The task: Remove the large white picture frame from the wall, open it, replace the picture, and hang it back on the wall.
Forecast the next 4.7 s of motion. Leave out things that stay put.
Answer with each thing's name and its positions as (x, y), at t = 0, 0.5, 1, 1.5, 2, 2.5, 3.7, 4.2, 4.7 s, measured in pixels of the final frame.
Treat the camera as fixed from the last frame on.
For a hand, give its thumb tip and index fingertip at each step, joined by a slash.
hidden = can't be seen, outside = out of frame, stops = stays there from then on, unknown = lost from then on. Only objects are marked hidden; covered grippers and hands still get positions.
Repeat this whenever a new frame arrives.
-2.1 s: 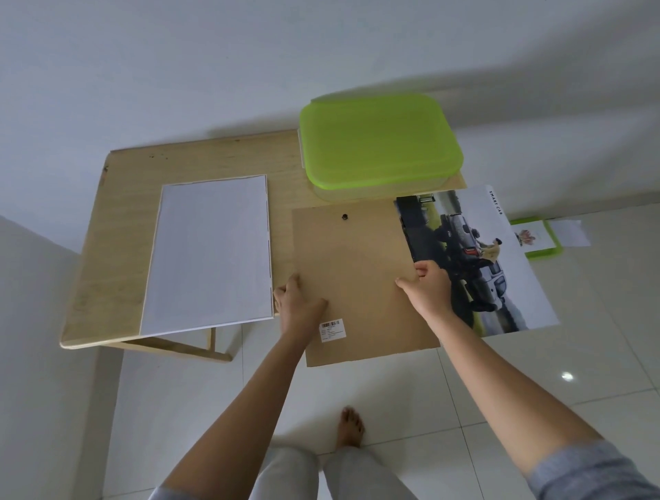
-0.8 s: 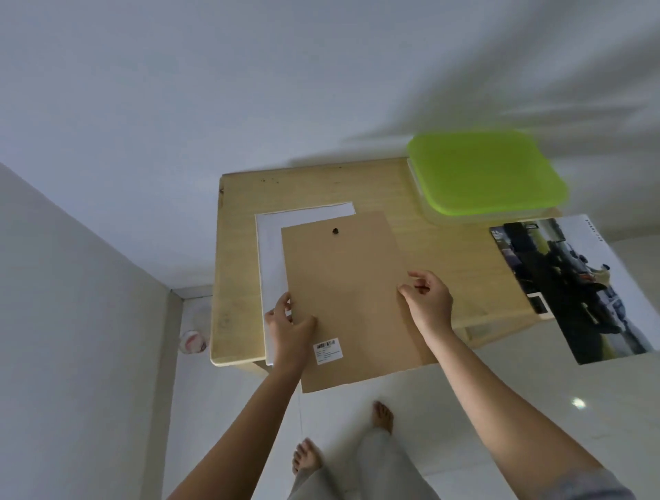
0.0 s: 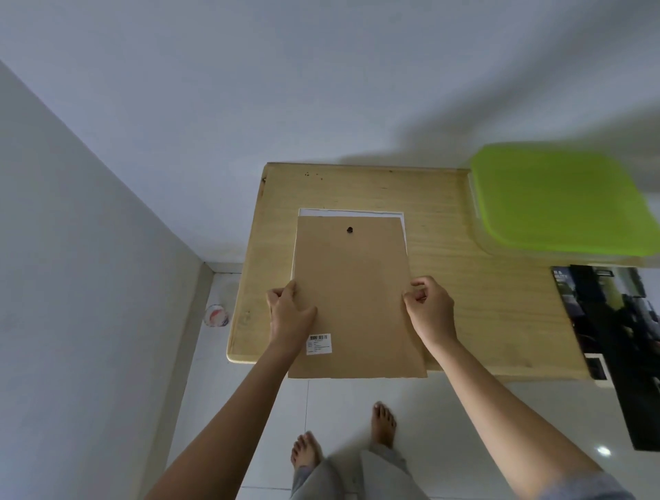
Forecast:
brown backing board: (354, 292) (352, 292) (350, 290) (348, 288) (349, 283) (348, 285) (348, 280) stops
large white picture frame: (352, 213) (352, 213) (352, 213) (352, 213) (348, 284) (346, 286) (346, 283) (347, 282) (348, 276)
left hand: (311, 305)/(292, 279) (312, 297)/(297, 273) (318, 293)/(299, 265) (313, 288)/(297, 262) (312, 292)/(293, 265) (328, 373)/(289, 290) (316, 339)/(289, 288) (313, 330)/(290, 287) (346, 305)/(332, 263)
right hand: (407, 294)/(408, 285) (403, 302)/(412, 279) (389, 305)/(410, 280) (385, 305)/(406, 276) (383, 305)/(407, 274) (367, 364)/(414, 299) (372, 344)/(411, 295) (377, 336)/(409, 293) (355, 315)/(376, 266)

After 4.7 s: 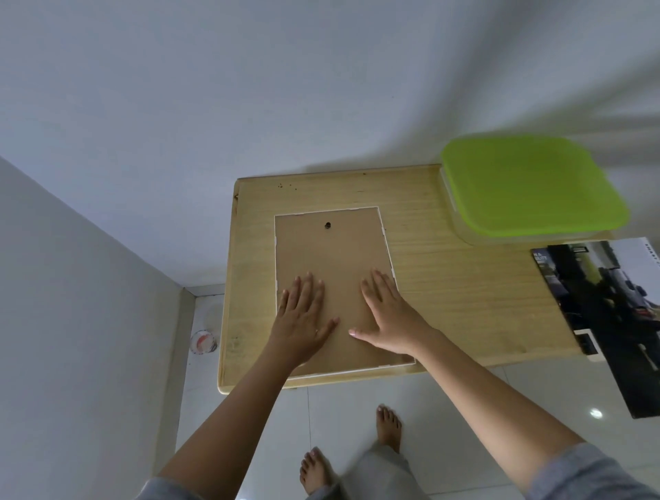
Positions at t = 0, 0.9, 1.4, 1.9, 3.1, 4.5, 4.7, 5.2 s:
brown backing board: (336, 286) (337, 289) (339, 283) (342, 265) hidden hidden hidden hidden
large white picture frame: (336, 288) (337, 289) (340, 281) (349, 248) (322, 139) outside outside outside
left hand: (339, 318)/(318, 275) (316, 330)/(281, 302) (316, 323)/(289, 291) (393, 169)/(346, 130) (189, 52)/(170, 8) outside outside outside
right hand: (348, 326)/(363, 272) (386, 321)/(396, 294) (411, 301)/(395, 286) (408, 268)/(397, 242) (415, 119)/(412, 87) outside outside outside

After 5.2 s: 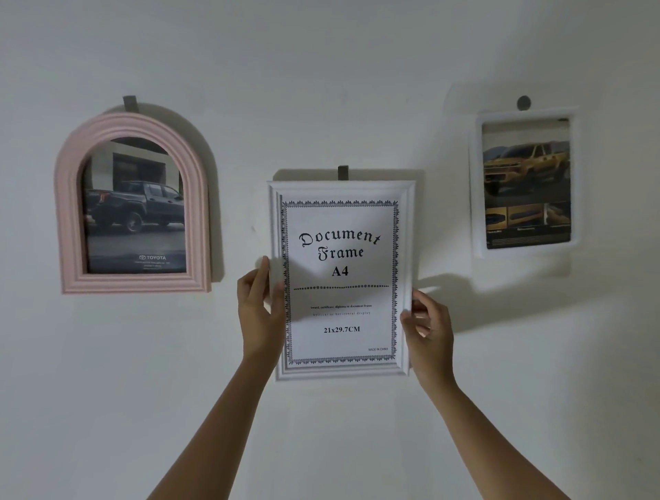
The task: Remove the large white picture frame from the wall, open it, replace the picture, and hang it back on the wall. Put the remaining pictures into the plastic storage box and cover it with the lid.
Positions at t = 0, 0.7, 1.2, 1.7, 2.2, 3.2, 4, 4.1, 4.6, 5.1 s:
large white picture frame: (341, 280) (344, 282) (344, 281) (346, 282) (361, 365) stops
left hand: (280, 281)/(265, 254) (281, 287)/(266, 260) (281, 289)/(268, 262) (283, 291)/(271, 263) (300, 354)/(291, 328) outside outside outside outside outside
right hand: (402, 312)/(407, 292) (406, 315)/(410, 296) (406, 314)/(411, 296) (409, 318)/(412, 298) (459, 392)/(459, 370) outside outside outside outside outside

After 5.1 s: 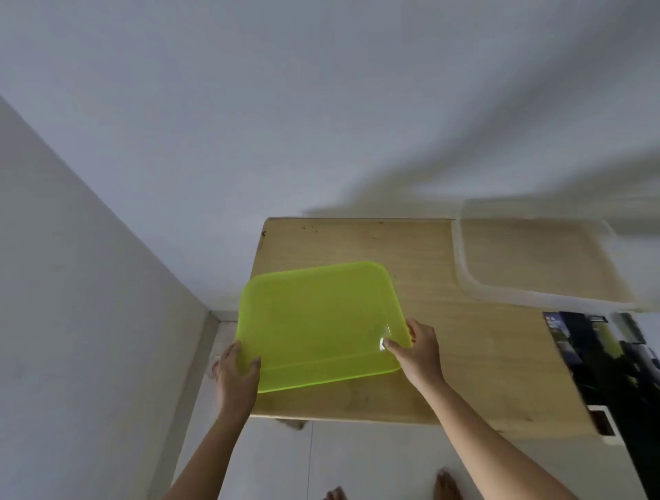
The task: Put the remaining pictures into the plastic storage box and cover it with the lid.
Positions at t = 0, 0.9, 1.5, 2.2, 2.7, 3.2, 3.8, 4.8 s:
large green plastic lid: (321, 326) (338, 323) stops
large silver pickup truck picture: outside outside outside outside outside outside (559, 248) (529, 264)
left hand: (258, 359)/(239, 343) (579, 353)/(582, 339) (651, 378)/(609, 343) (643, 384)/(636, 334) outside (576, 231)/(580, 209) (482, 228)/(482, 212) (505, 273)/(485, 253)
right hand: (386, 341)/(397, 324) outside outside outside outside outside (636, 235)/(638, 223) (546, 269)/(546, 246)

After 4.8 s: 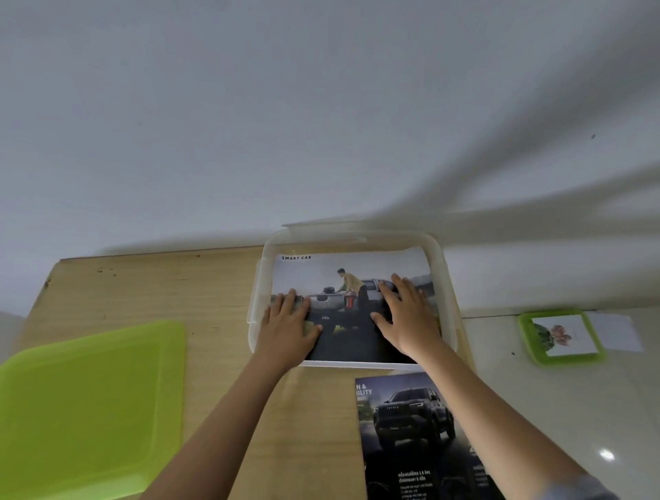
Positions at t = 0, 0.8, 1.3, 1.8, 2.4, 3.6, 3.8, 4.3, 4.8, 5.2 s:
large silver pickup truck picture: (353, 304) (348, 299) (414, 292) stops
stack of small car pictures: (418, 438) (418, 438) (418, 438) (431, 448) (460, 479) (341, 290) (349, 291) (348, 295) (357, 292) (357, 292)
left hand: (320, 320)/(307, 290) (320, 319)/(301, 285) (343, 354)/(337, 321) outside/(380, 450) outside/(425, 464) (278, 300)/(268, 276) (297, 302)/(285, 280) (312, 319)/(297, 299) (215, 294)/(210, 272) (22, 417)/(14, 397)
right hand: (372, 309)/(380, 276) (374, 313)/(389, 278) (420, 354)/(433, 319) outside/(501, 482) outside/(544, 485) (407, 292)/(417, 267) (407, 288)/(413, 267) (393, 299)/(394, 286) (272, 275)/(276, 247) (155, 383)/(190, 344)

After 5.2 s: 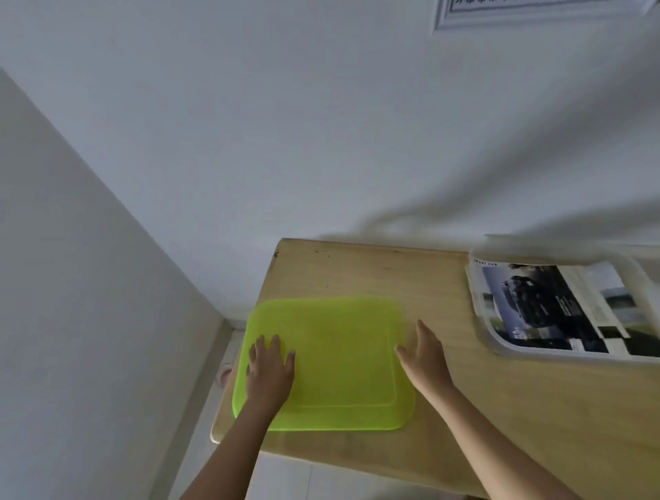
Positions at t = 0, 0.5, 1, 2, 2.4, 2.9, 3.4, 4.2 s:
large green plastic lid: (326, 363) (322, 364) (356, 326) (558, 302) (556, 302) (559, 304) (560, 303) (560, 298)
left hand: (293, 347)/(277, 332) (279, 367)/(247, 350) (312, 335)/(274, 323) (522, 296)/(485, 272) (527, 296)/(483, 267) (525, 290)/(484, 262) stops
right hand: (398, 342)/(419, 317) (378, 369)/(406, 341) (418, 328)/(441, 298) (642, 309)/outside (644, 304)/outside (657, 302)/outside (656, 298)/outside (653, 291)/(658, 281)

